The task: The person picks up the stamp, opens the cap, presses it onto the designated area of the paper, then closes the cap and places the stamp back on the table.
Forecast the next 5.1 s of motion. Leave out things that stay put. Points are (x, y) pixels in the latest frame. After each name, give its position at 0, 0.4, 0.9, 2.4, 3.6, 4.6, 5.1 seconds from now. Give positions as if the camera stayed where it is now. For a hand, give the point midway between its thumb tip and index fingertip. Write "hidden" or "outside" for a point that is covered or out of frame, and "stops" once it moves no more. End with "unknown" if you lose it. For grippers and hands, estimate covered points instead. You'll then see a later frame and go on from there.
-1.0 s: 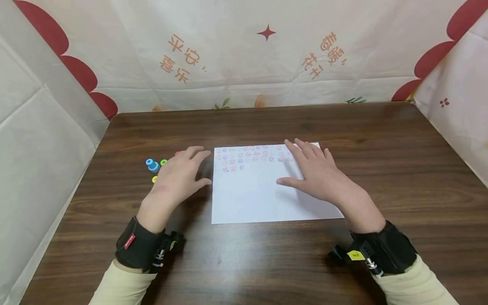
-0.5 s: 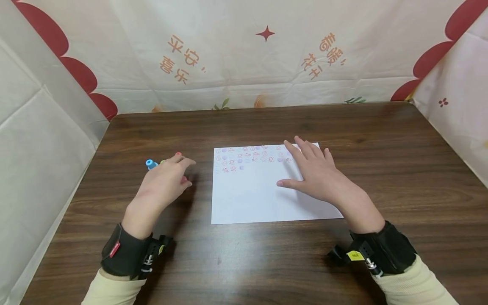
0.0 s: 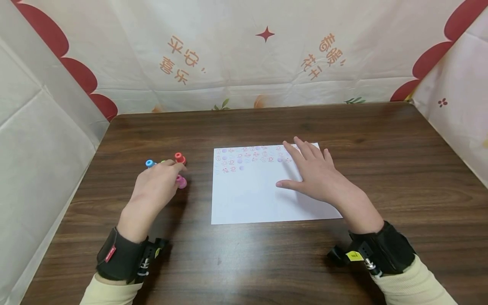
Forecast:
pink stamp: (181, 181) (184, 179) (205, 171) (240, 170) (240, 154) (249, 161) (249, 162)
pink stamp cap: hidden hidden hidden (266, 165) (272, 159) stops
left hand: (190, 177) (191, 177) (211, 172) (243, 172) (246, 154) (257, 160) (257, 161)

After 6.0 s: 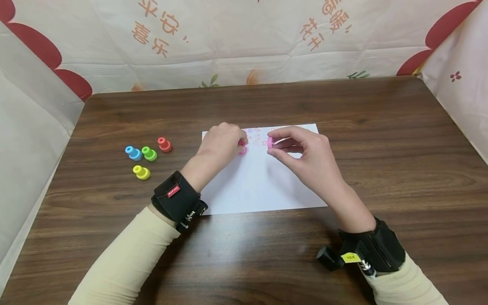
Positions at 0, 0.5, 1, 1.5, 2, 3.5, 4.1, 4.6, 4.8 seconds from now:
pink stamp: (242, 149) (243, 149) (243, 149) (242, 149) (242, 149) (246, 149) (246, 157) (246, 164) (249, 169)
pink stamp cap: (270, 142) (272, 142) (272, 143) (272, 143) (272, 143) (268, 146) (255, 156) (254, 163) hidden
left hand: (251, 147) (252, 148) (252, 148) (252, 148) (252, 148) (251, 149) (252, 158) (252, 166) (255, 169)

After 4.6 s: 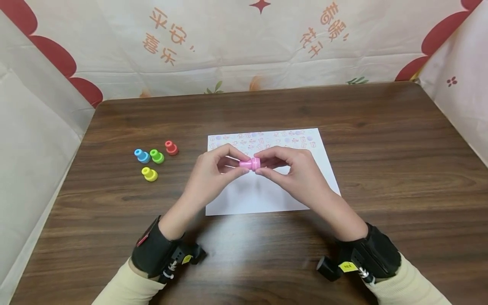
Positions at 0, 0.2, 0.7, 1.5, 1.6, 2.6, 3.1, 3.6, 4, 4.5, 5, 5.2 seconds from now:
pink stamp: (249, 164) (253, 169) (258, 164) (314, 134) (324, 131) (368, 119) (368, 126) (364, 135) (357, 145) stops
left hand: (255, 166) (258, 169) (257, 166) (208, 154) (198, 152) (151, 150) (150, 164) (153, 172) stops
right hand: (263, 166) (261, 167) (264, 165) (318, 134) (325, 131) (374, 118) (375, 123) (372, 133) (366, 143) stops

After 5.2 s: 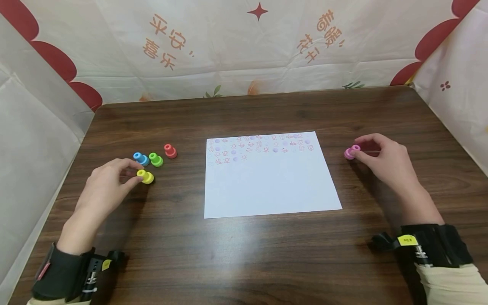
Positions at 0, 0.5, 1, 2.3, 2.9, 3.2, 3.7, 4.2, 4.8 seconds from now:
yellow stamp: (146, 176) (143, 172) (146, 165) (200, 156) (218, 158) (221, 159) (227, 162) (234, 166) (242, 172)
left hand: (149, 175) (146, 171) (150, 164) (200, 157) (217, 160) (221, 162) (227, 165) (234, 170) (242, 175)
right hand: (362, 147) (365, 143) (360, 135) (311, 140) (300, 145) (293, 149) (284, 154) (275, 162) (262, 173)

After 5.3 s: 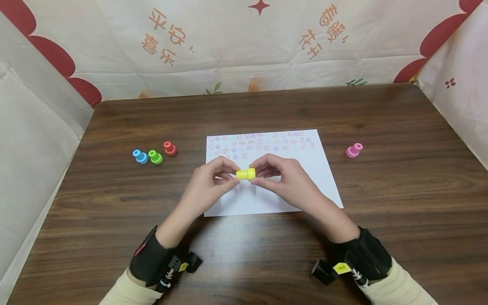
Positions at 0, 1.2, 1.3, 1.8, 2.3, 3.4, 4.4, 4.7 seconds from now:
yellow stamp: (246, 175) (231, 160) (230, 158) (232, 152) (243, 140) (251, 136) (248, 136) (254, 138)
yellow stamp cap: (253, 174) (273, 164) (276, 164) (291, 168) (295, 169) (301, 170) stops
left hand: (247, 177) (233, 160) (233, 158) (235, 153) (247, 139) (254, 136) (252, 135) (260, 138)
right hand: (258, 177) (279, 167) (283, 167) (298, 170) (302, 172) (309, 173) stops

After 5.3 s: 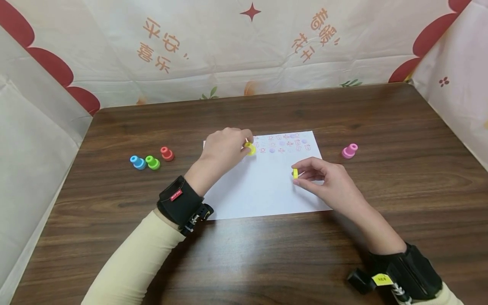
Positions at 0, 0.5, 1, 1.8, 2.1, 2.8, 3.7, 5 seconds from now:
yellow stamp: (251, 148) (250, 153) (251, 155) (254, 157) (254, 156) (254, 155) (239, 148) (247, 183)
yellow stamp cap: (295, 174) (295, 175) (294, 174) (292, 174) (289, 175) (287, 174) (287, 174) (258, 182)
left hand: (258, 148) (258, 151) (258, 153) (258, 151) (258, 150) (257, 150) (248, 150) (255, 187)
right hand: (302, 177) (302, 177) (301, 177) (300, 177) (296, 177) (293, 178) (293, 177) (262, 186)

